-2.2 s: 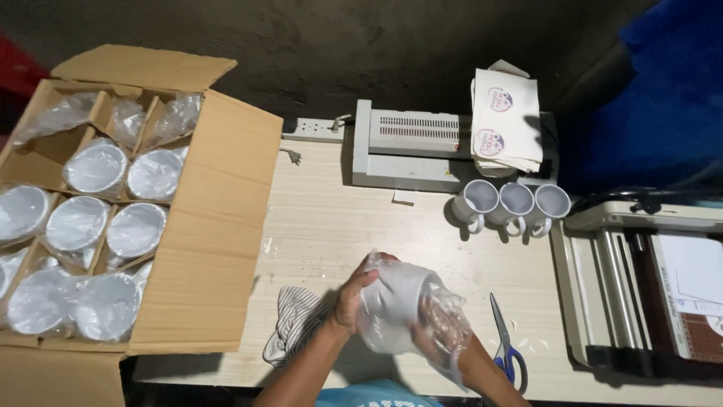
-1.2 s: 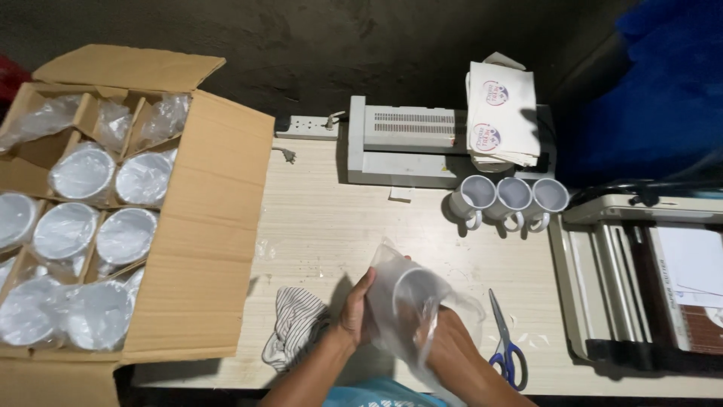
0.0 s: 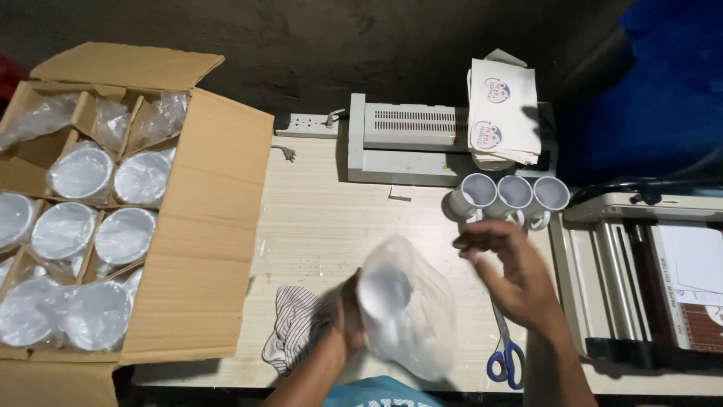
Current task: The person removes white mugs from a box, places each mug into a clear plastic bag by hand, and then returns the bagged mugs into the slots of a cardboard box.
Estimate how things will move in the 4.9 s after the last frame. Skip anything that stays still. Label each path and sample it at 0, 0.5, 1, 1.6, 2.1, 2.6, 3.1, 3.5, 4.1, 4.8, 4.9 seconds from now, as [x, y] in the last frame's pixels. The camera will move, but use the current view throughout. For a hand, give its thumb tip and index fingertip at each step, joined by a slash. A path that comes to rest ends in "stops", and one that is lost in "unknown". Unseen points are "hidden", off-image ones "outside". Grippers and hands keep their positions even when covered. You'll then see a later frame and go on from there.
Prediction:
white mug: [384, 298] [388, 301] [390, 337] [302, 327] [56, 291] outside outside [3, 128] [30, 162] stops
clear plastic bag: [407, 308] [389, 297] [394, 326] [295, 335] [54, 292] outside outside [3, 128] [30, 162] stops
clear plastic bag: [41, 119] [41, 119] [41, 119] [41, 119] [41, 119] hidden hidden hidden [53, 96] [123, 168] [157, 182]
left hand: [359, 268]/[390, 274] [362, 271]/[400, 273] [369, 292]/[407, 298] [263, 311]/[309, 293] [32, 331]/[17, 253] outside outside outside outside [68, 166]/[67, 168] [79, 175]/[91, 179]
right hand: [467, 268]/[466, 231] [424, 292]/[421, 287] [405, 321]/[406, 299] outside/[310, 350] [85, 359]/[115, 236] outside/[15, 47] outside [5, 137]/outside [33, 91]/[47, 91] [118, 161]/[112, 138] [166, 174]/[164, 150]

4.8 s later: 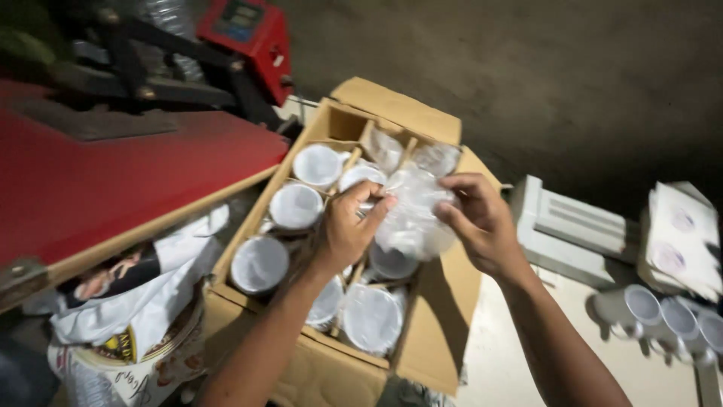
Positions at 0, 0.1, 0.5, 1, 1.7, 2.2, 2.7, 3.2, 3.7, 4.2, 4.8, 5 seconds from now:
clear plastic bag: [413, 211] [445, 234] [514, 320] outside outside outside outside outside [612, 396] [587, 377] stops
white mug: [628, 308] [628, 308] [628, 308] [628, 308] [628, 308] [628, 308] [628, 308] [628, 308] [628, 308] [628, 308] [625, 324] [628, 341]
left hand: [391, 202]/[380, 200] [414, 215]/[409, 218] [485, 276]/[486, 279] [579, 367]/[576, 369] [630, 406]/outside [613, 403]/outside [632, 370]/[655, 393] outside [584, 362]/[586, 337] [544, 377]/[553, 348] [542, 376]/[545, 348] [547, 379]/[552, 348]
right hand: [439, 211]/[440, 190] [474, 233]/[476, 212] [563, 333]/[551, 339] outside outside outside/[671, 397] outside/[646, 403] outside outside [648, 375]/[646, 347] [612, 327]/[618, 326] [641, 366]/[634, 352]

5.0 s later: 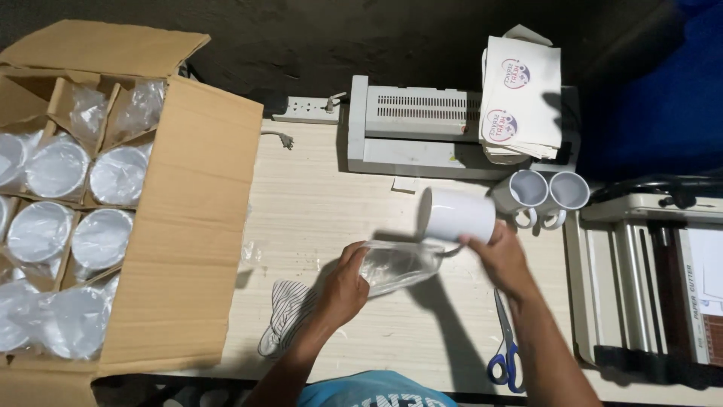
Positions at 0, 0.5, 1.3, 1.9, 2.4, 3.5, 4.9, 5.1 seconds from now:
clear plastic bag: [399, 266] [388, 268] [421, 255] [419, 262] [443, 311] [407, 326] [409, 325] [414, 317]
white mug: [456, 217] [404, 282] [438, 260] [427, 266] [432, 292] [401, 315] [409, 328] [398, 314]
left hand: [362, 279]/[366, 248] [371, 288]/[379, 253] [410, 331]/[427, 322] [452, 327]/[458, 312] [400, 271]/[405, 236] [369, 279]/[401, 270] [383, 278]/[419, 288] [380, 277]/[418, 286]
right hand: [459, 239]/[460, 226] [405, 308]/[403, 293] [461, 284]/[443, 261] [416, 319]/[415, 303] [425, 332]/[437, 297] [419, 351]/[425, 322] [427, 332]/[429, 303] [482, 337]/[478, 304]

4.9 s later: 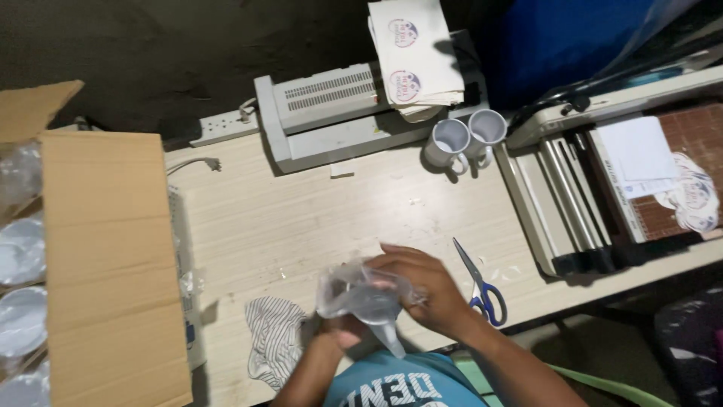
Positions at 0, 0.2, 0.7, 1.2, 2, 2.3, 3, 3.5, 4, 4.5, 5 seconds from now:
clear plastic bag: [364, 301] [362, 292] [372, 310] [308, 327] [60, 354] outside outside outside outside outside outside
white mug: [368, 303] [354, 294] [360, 308] [311, 327] [68, 352] outside outside outside outside outside outside
left hand: [332, 265]/[370, 263] [326, 265]/[367, 261] [325, 275]/[375, 270] [265, 317]/[294, 283] outside outside outside outside outside outside outside
right hand: [375, 301]/[369, 273] [416, 288]/[406, 259] [370, 319]/[366, 298] [311, 386]/[311, 328] [127, 285]/[115, 282] outside/[26, 198] outside outside outside outside outside

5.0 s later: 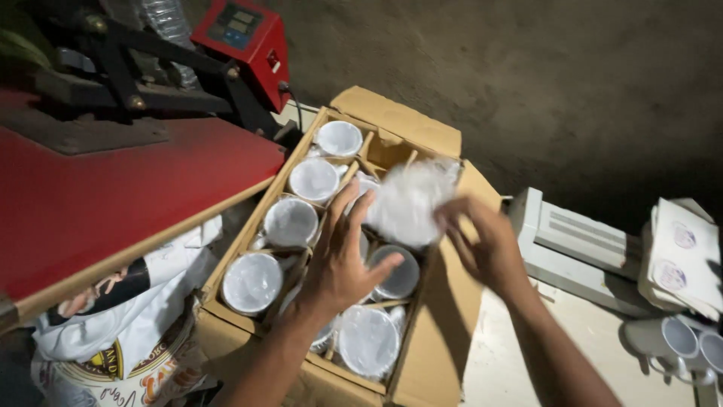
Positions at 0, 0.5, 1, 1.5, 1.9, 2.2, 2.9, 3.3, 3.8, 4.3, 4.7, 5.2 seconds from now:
clear plastic bag: [409, 203] [552, 376] outside outside [595, 404] [597, 382] [582, 380] [581, 386] [594, 377] [610, 382] outside outside
white mug: [664, 339] [664, 339] [664, 339] [664, 339] [664, 339] [664, 339] [658, 348] [644, 386] [614, 365] [644, 372] stops
left hand: [397, 256]/[379, 198] [514, 351]/[509, 355] [602, 373]/[603, 387] outside [578, 382]/[566, 353] [546, 372]/[558, 344] [541, 368]/[552, 336] [542, 375]/[551, 339] [548, 373]/[562, 335] [566, 385]/[582, 348] [580, 384]/[601, 354] [583, 395]/[604, 391]
right hand: [447, 224]/[446, 217] [602, 344]/[596, 333] outside/[662, 403] outside outside/[599, 383] [616, 373]/[613, 355] [651, 353]/[653, 357] outside/[654, 387] [605, 380]/[604, 375] [609, 382]/[634, 357] outside outside

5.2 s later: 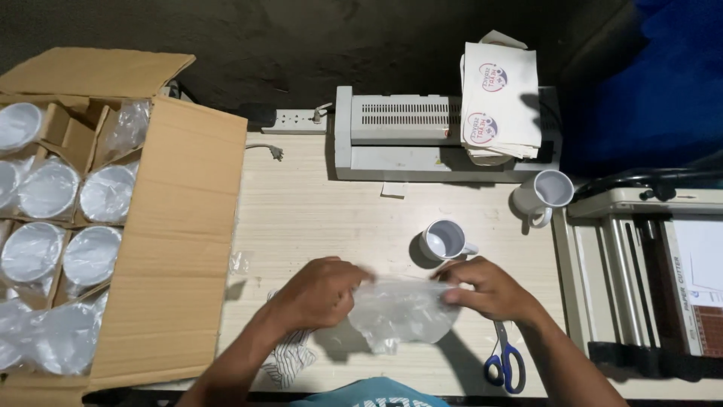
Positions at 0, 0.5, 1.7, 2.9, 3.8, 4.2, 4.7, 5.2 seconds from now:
clear plastic bag: [403, 313] [400, 276] [403, 285] [403, 250] [409, 265] [427, 281] [411, 270] [421, 288]
white mug: [443, 242] [443, 242] [464, 236] [439, 267] [427, 283] [441, 265] [418, 267] [408, 272]
left hand: [348, 291]/[367, 280] [357, 304]/[351, 306] [362, 278]/[365, 246] [380, 305]/[387, 282] [425, 320]/[416, 318] [427, 367]/[416, 359] [417, 308]/[413, 297] [446, 350]/[443, 343]
right hand: [440, 298]/[443, 301] [417, 321]/[434, 297] [492, 238]/[469, 219] [464, 276]/[440, 258] [413, 304]/[450, 269] [431, 284]/[478, 264] [408, 303]/[451, 282] [393, 296]/[427, 265]

